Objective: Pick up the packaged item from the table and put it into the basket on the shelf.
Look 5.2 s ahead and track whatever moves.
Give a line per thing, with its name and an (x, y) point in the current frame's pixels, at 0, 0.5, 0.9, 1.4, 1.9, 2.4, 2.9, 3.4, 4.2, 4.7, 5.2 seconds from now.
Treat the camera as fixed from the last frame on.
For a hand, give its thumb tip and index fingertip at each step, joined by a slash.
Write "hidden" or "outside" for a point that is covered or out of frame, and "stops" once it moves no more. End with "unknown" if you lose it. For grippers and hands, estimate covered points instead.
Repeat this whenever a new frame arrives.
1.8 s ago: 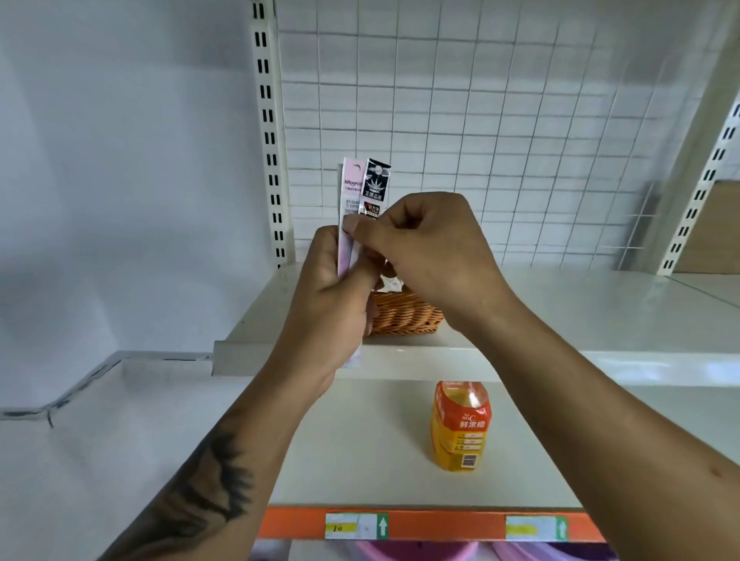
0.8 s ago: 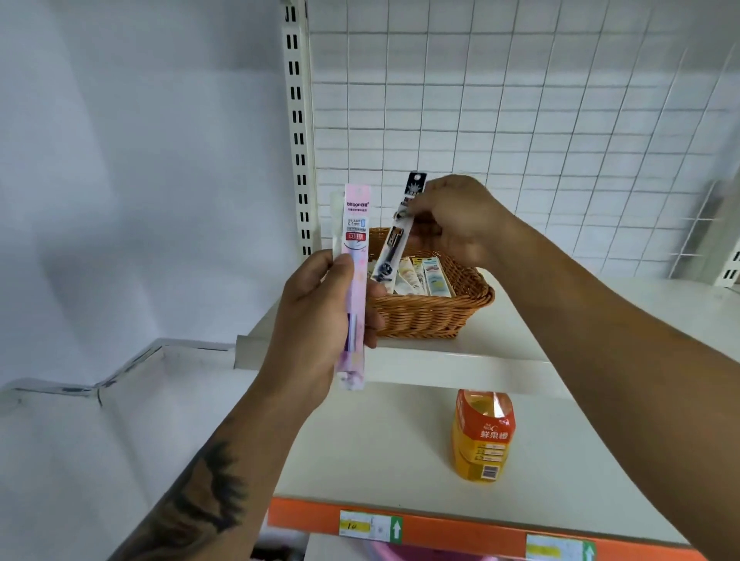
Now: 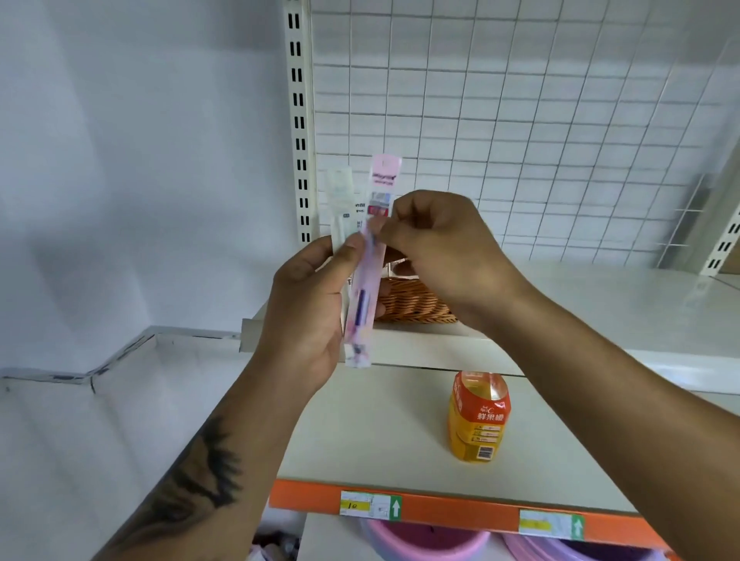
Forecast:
pink refill packet: (371, 260) (422, 259) (416, 264) (416, 264) hidden hidden hidden hidden hidden hidden hidden
pale translucent refill packet: (343, 231) (332, 274) (337, 269) (351, 256) (408, 262) hidden hidden hidden hidden hidden hidden
white and lilac refill packet: (360, 217) (347, 265) (350, 248) (328, 235) (336, 286) (355, 252) (414, 253) (421, 264) hidden hidden hidden
left hand: (359, 235)/(368, 238) (337, 245)/(356, 251) (327, 230)/(356, 243) (346, 223)/(354, 232) (336, 243)/(352, 252) (355, 211)/(371, 212) (337, 343)/(326, 313) (329, 382)/(313, 326) unknown
right hand: (380, 220)/(389, 244) (421, 247)/(426, 243) (376, 172)/(376, 195) (366, 205)/(371, 215) (417, 256)/(420, 253) (364, 258)/(380, 253) (420, 253)/(418, 253) (418, 233)/(426, 240) unknown

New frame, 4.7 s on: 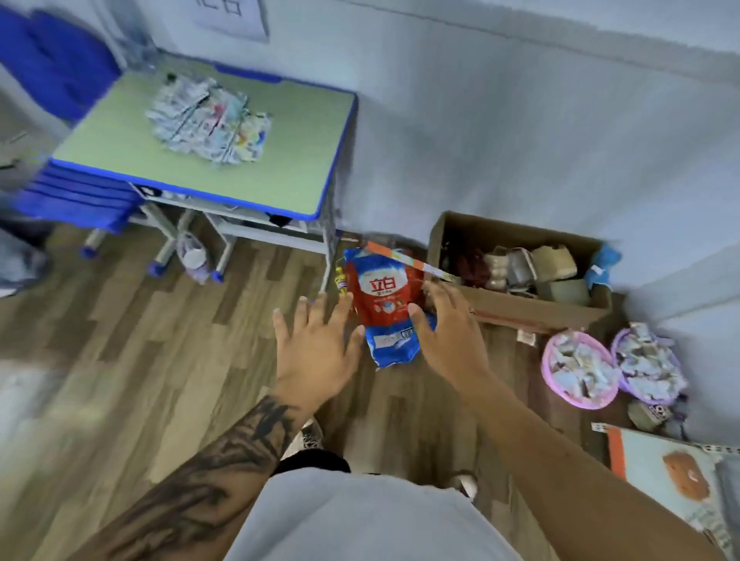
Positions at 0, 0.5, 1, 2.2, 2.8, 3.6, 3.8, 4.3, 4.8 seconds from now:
long light blue refill packet: hidden hidden (238, 103) (236, 97) (259, 94) (426, 396) (500, 464) outside outside
green refill packet with orange print: hidden hidden hidden hidden (258, 107) (395, 364) (463, 420) (712, 493) outside
green refill packet with orange print: hidden hidden hidden hidden (278, 128) (379, 398) (439, 450) (696, 524) outside
blue refill packet with red logo: hidden hidden hidden hidden (273, 120) (424, 384) (489, 444) (733, 510) outside
left hand: (359, 326)/(346, 294) (217, 263)/(202, 241) (201, 184)/(198, 181) (224, 113)/(226, 111) (262, 111)/(263, 115) (405, 372)/(410, 388) (472, 431)/(476, 444) (715, 504)/(736, 525) outside
right hand: (413, 306)/(429, 287) (260, 257)/(281, 242) (242, 174)/(259, 176) (243, 122)/(251, 129) (267, 120)/(268, 127) (416, 381)/(421, 377) (480, 439)/(481, 435) outside/(739, 506) outside

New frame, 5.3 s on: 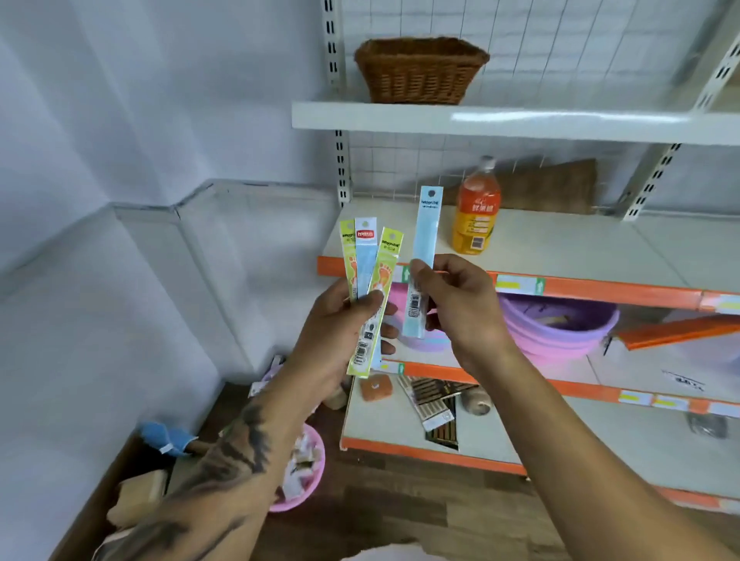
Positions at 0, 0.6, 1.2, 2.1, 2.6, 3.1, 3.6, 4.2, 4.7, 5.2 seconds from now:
long light blue refill packet: (422, 263) (416, 168) (412, 70) hidden hidden hidden hidden hidden hidden hidden
green refill packet with orange print: (350, 264) (367, 176) (350, 117) (328, 36) (367, 46) (361, 42) (346, 65) (368, 53) (385, 63) (368, 59)
green refill packet with orange print: (376, 301) (387, 222) (354, 137) (352, 83) (387, 90) (402, 68) (424, 77) hidden hidden hidden
blue refill packet with red logo: (365, 278) (381, 189) (364, 105) (340, 47) (380, 78) (374, 83) (357, 99) (379, 83) (407, 59) (419, 56)
left hand: (377, 297)/(385, 289) (401, 203)/(407, 204) (359, 93)/(379, 123) (354, 51)/(364, 50) (393, 71)/(399, 51) (377, 69)/(388, 58) (357, 76)/(367, 90) (376, 71)/(391, 86) (392, 66)/(408, 45) (372, 55)/(391, 58)
right hand: (416, 264)/(414, 279) (406, 180)/(409, 198) (412, 84)/(414, 66) (392, 23)/(393, 32) (382, 50)/(396, 72) (410, 24)/(406, 15) (425, 56)/(418, 59) outside/(412, 30) (409, 40)/(408, 44) (423, 31)/(422, 35)

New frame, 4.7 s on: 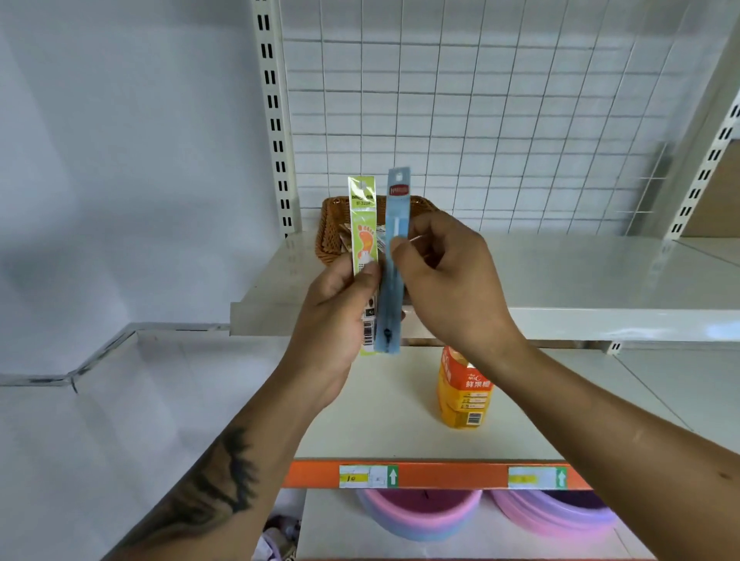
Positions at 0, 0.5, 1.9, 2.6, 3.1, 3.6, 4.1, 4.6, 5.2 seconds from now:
green refill packet with orange print: (365, 264) (342, 256) (388, 186) hidden hidden hidden hidden hidden hidden
blue refill packet with red logo: (394, 260) (394, 221) hidden hidden hidden hidden hidden hidden hidden
left hand: (375, 266)/(396, 246) (348, 254)/(371, 253) (326, 297)/(313, 270) (326, 337)/(314, 295) outside unknown
right hand: (397, 239)/(394, 243) (398, 198)/(395, 200) (398, 191)/(393, 191) (428, 220)/(417, 221) outside unknown

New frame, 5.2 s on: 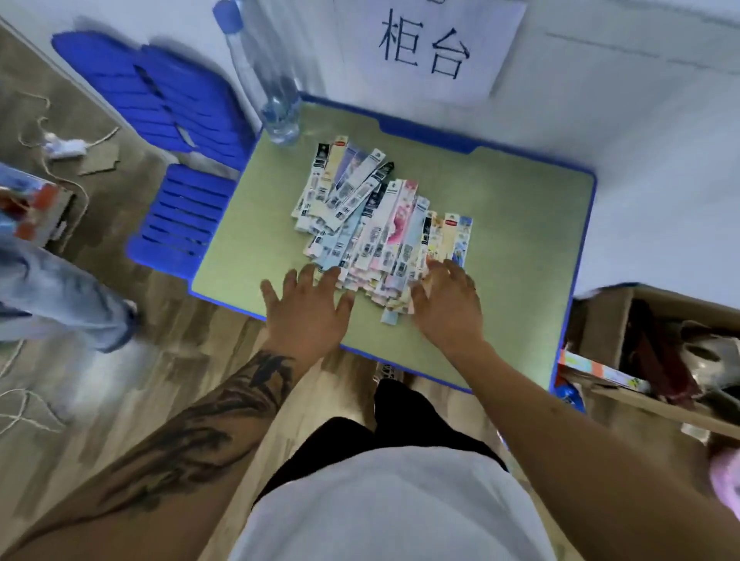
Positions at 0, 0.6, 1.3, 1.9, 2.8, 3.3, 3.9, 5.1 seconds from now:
blue and white cartoon refill packet: (461, 245) (442, 243) (438, 258) (542, 444) outside outside hidden hidden
yellow refill packet with red logo: (447, 243) (431, 242) (433, 255) (489, 305) outside outside hidden hidden
white refill packet with black top: (361, 197) (361, 197) (362, 190) (433, 231) outside outside hidden hidden
left hand: (348, 291)/(334, 267) (358, 195)/(348, 189) (352, 197)/(345, 192) (423, 240)/(415, 234) outside outside unknown
right hand: (418, 284)/(431, 266) (430, 258)/(447, 256) (446, 268)/(440, 269) (488, 331)/(483, 328) outside outside unknown

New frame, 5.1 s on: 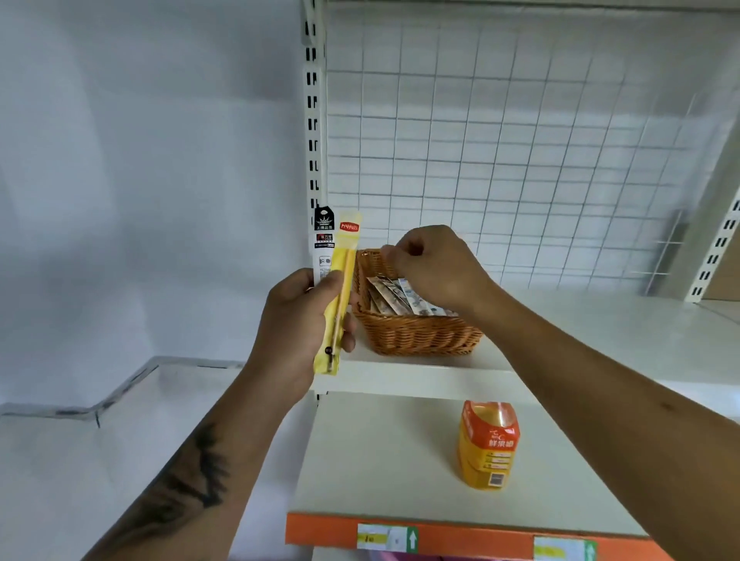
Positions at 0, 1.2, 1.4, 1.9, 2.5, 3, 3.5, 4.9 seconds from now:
yellow refill packet with red logo: (338, 293) (407, 298) hidden hidden hidden hidden hidden hidden
white refill packet with black top: (323, 266) (317, 286) (337, 267) (395, 246) hidden hidden hidden hidden
left hand: (338, 275)/(349, 283) (313, 284)/(339, 299) (333, 280)/(345, 285) (344, 298)/(348, 300) (348, 377)/(336, 354) outside unknown
right hand: (387, 247)/(402, 270) (400, 267)/(402, 270) (371, 267)/(378, 274) (391, 249)/(395, 247) (404, 289)/(416, 287) outside/(393, 501) unknown

